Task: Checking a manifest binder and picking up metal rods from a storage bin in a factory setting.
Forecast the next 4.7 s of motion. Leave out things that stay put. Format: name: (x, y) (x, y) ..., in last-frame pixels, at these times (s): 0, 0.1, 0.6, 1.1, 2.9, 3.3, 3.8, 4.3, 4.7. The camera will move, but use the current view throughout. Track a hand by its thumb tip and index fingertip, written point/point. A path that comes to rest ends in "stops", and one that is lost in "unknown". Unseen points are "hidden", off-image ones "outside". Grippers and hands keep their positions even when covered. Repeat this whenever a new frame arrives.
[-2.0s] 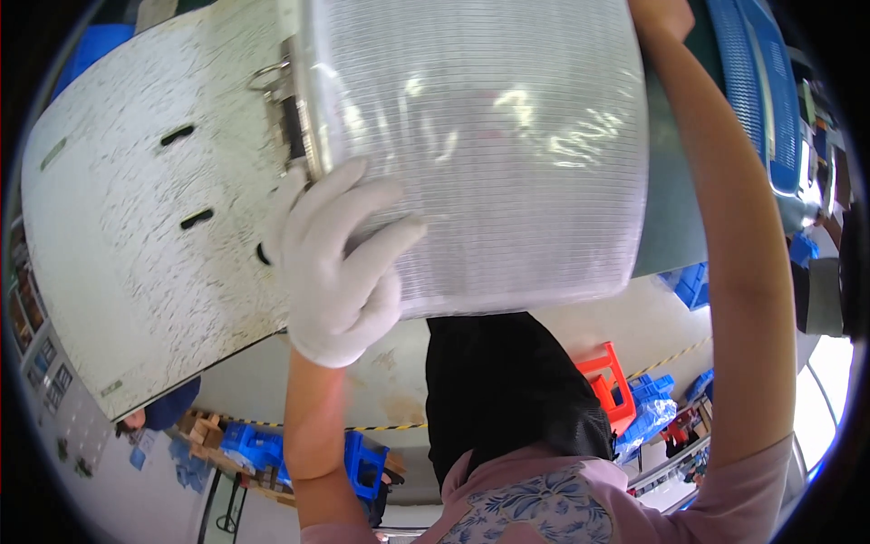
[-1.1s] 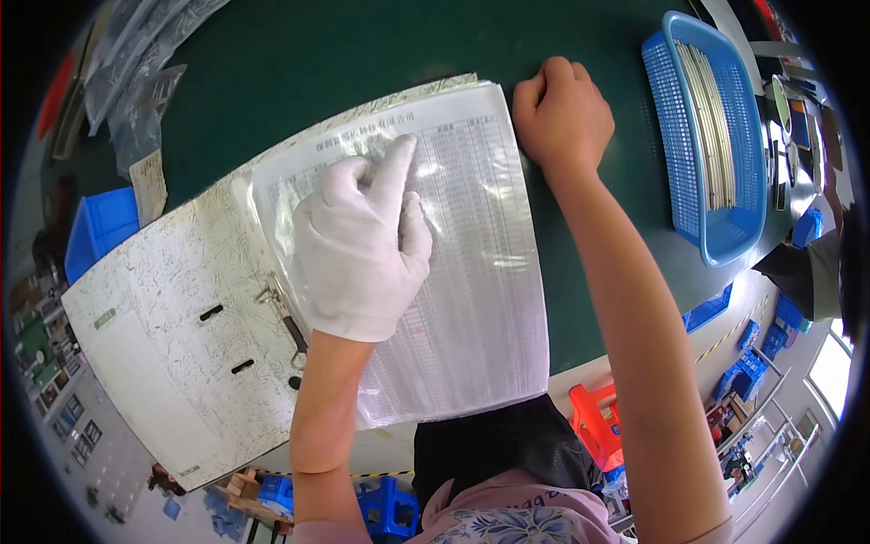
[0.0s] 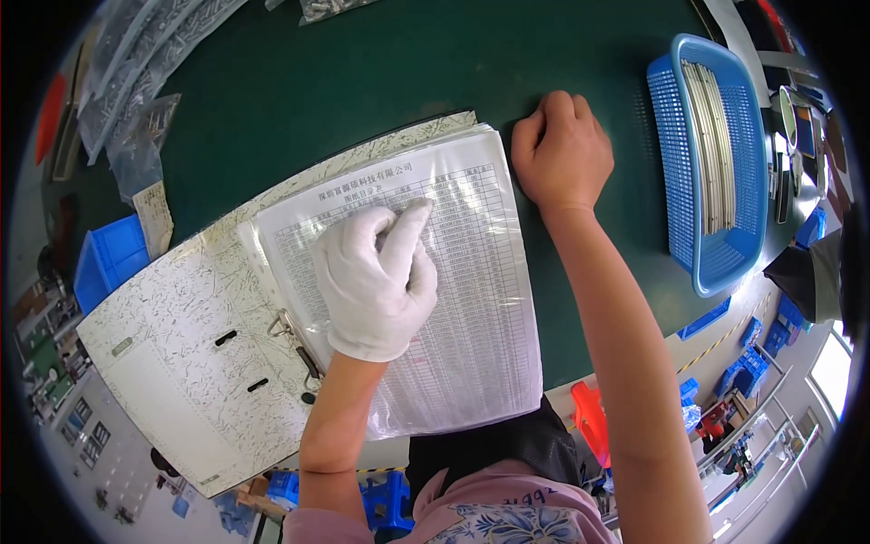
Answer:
left hand: (406, 243)/(426, 211) (407, 245)/(426, 215) (418, 265)/(431, 233) (418, 285)/(434, 253) (426, 299)/(443, 285) (430, 300)/(445, 289) (429, 315)/(446, 301) (431, 330)/(450, 309) (434, 329)/(451, 310)

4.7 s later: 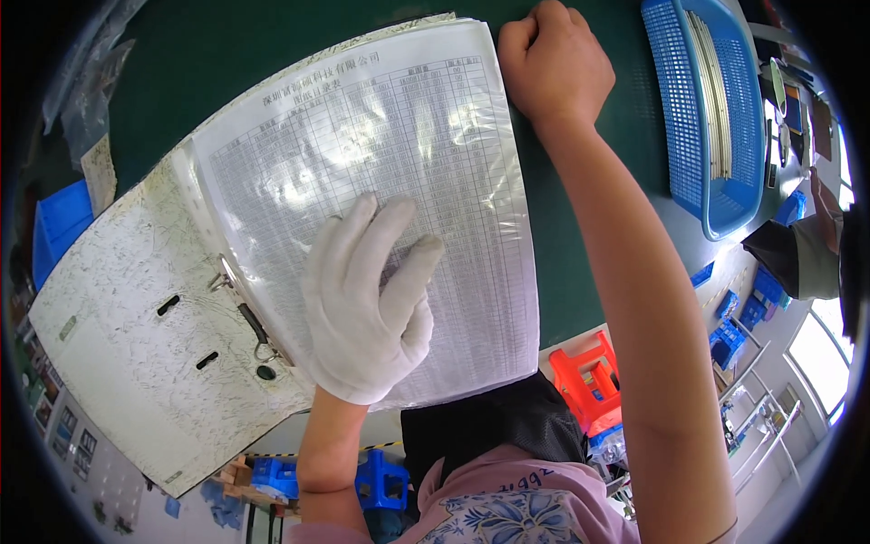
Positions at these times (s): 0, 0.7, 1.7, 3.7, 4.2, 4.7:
left hand: (407, 276)/(428, 248) (413, 287)/(431, 259) (409, 298)/(432, 283) (413, 316)/(435, 305) (421, 329)/(443, 323) (420, 342)/(447, 337)
right hand: (528, 21)/(540, 33) (529, 12)/(541, 22) (527, 10)/(539, 21) (529, 7)/(540, 19) (527, 3)/(539, 13) (529, 14)/(537, 17)

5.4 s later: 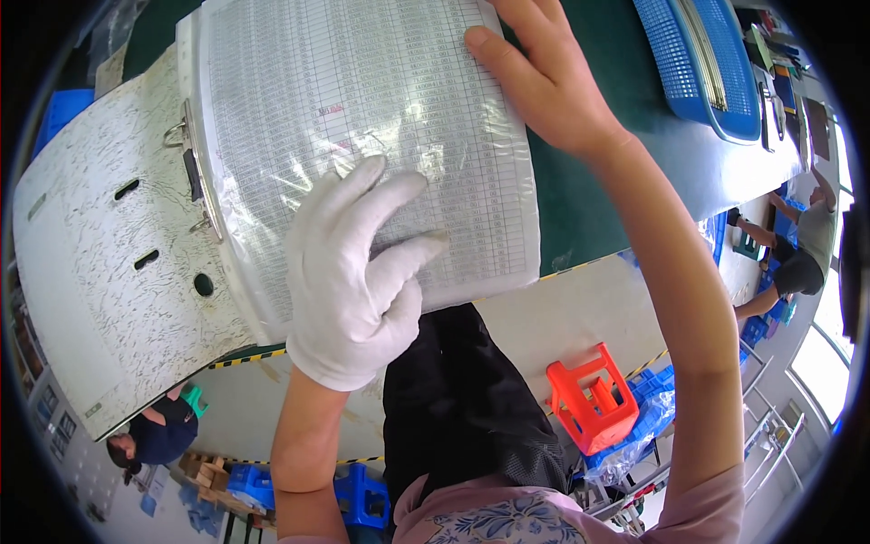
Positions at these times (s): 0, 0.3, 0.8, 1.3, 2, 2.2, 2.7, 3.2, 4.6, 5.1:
printed manifest page in clear plastic sleeve: (364, 112) (364, 112) (364, 112) (365, 130) (195, 180) (153, 215) (165, 202) stops
left hand: (384, 264)/(423, 252) (392, 282)/(431, 269) (410, 310)/(424, 295) (411, 343)/(406, 315) (217, 313)/(196, 290) (133, 348)/(111, 338) (153, 179)/(128, 126) (220, 115)/(229, 59) (223, 110)/(245, 77) (218, 104)/(252, 73)
right hand: (480, 29)/outside (477, 38)/outside (471, 37)/outside (455, 39)/outside outside outside stops

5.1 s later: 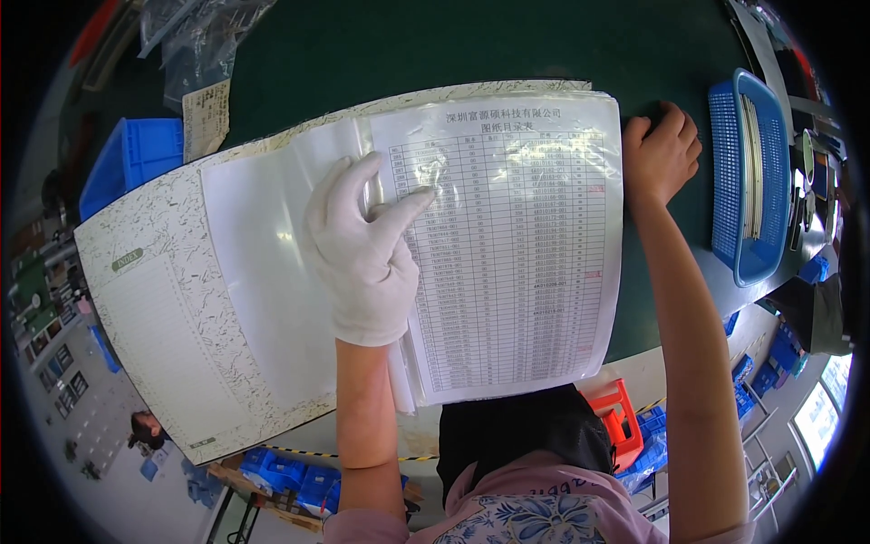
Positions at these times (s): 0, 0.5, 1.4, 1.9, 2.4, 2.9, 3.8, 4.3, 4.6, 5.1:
left hand: (383, 216)/(425, 202) (383, 222)/(414, 214) (401, 314)/(425, 304) (410, 333)/(431, 330) (410, 329)/(428, 335) (402, 329)/(431, 331) (404, 332)/(432, 342) (410, 340)/(433, 352) (410, 347)/(434, 358) (415, 354)/(431, 367)
right hand: (645, 120)/(667, 106) (645, 117)/(665, 103) (646, 104)/(669, 93) (647, 91)/(671, 82) (648, 87)/(675, 77) (647, 87)/(676, 77) (650, 100)/(673, 96) stops

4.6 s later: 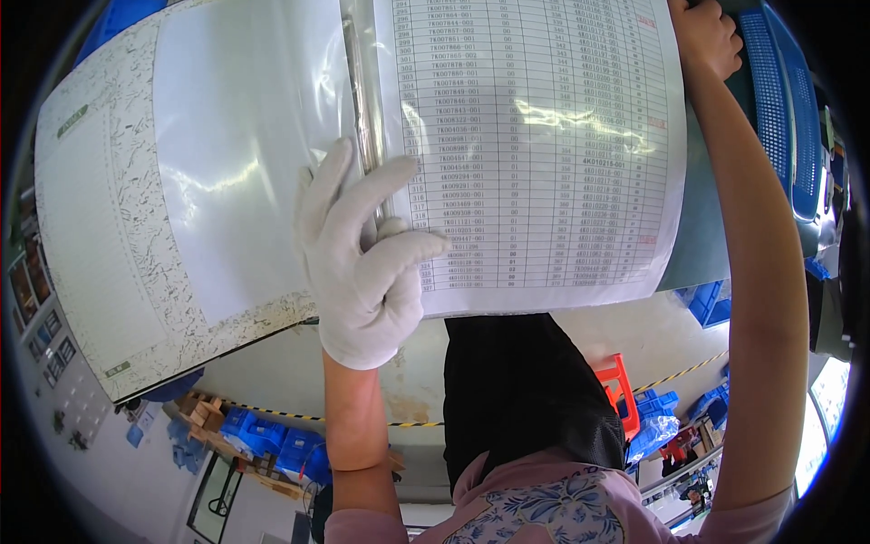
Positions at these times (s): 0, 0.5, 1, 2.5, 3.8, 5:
left hand: (394, 234)/(428, 250) (401, 246)/(423, 267) (353, 341)/(360, 340) (371, 290)/(349, 302) (356, 290)/(339, 301) (517, 329)/(525, 318)

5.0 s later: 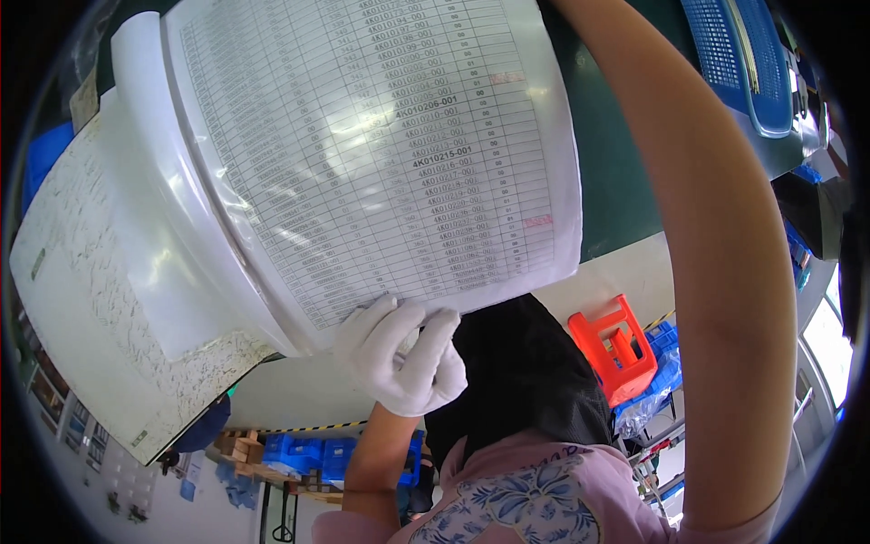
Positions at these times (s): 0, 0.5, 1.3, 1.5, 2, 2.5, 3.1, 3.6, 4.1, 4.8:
second printed manifest page in clear plastic sleeve: (381, 143) (381, 143) (381, 143) (381, 143) (381, 143) (381, 143) (381, 143) (381, 143) (381, 143) (360, 120)
left hand: (438, 334)/(444, 321) (444, 325)/(449, 298) (467, 300)/(433, 251) (469, 293)/(431, 240) (463, 266)/(416, 202) (454, 249)/(413, 181) (438, 215)/(399, 134) (425, 164)/(383, 79) (370, 66)/(324, 29) (245, 348)/(221, 322)
right hand: outside outside outside outside outside outside outside outside outside (449, 40)/outside

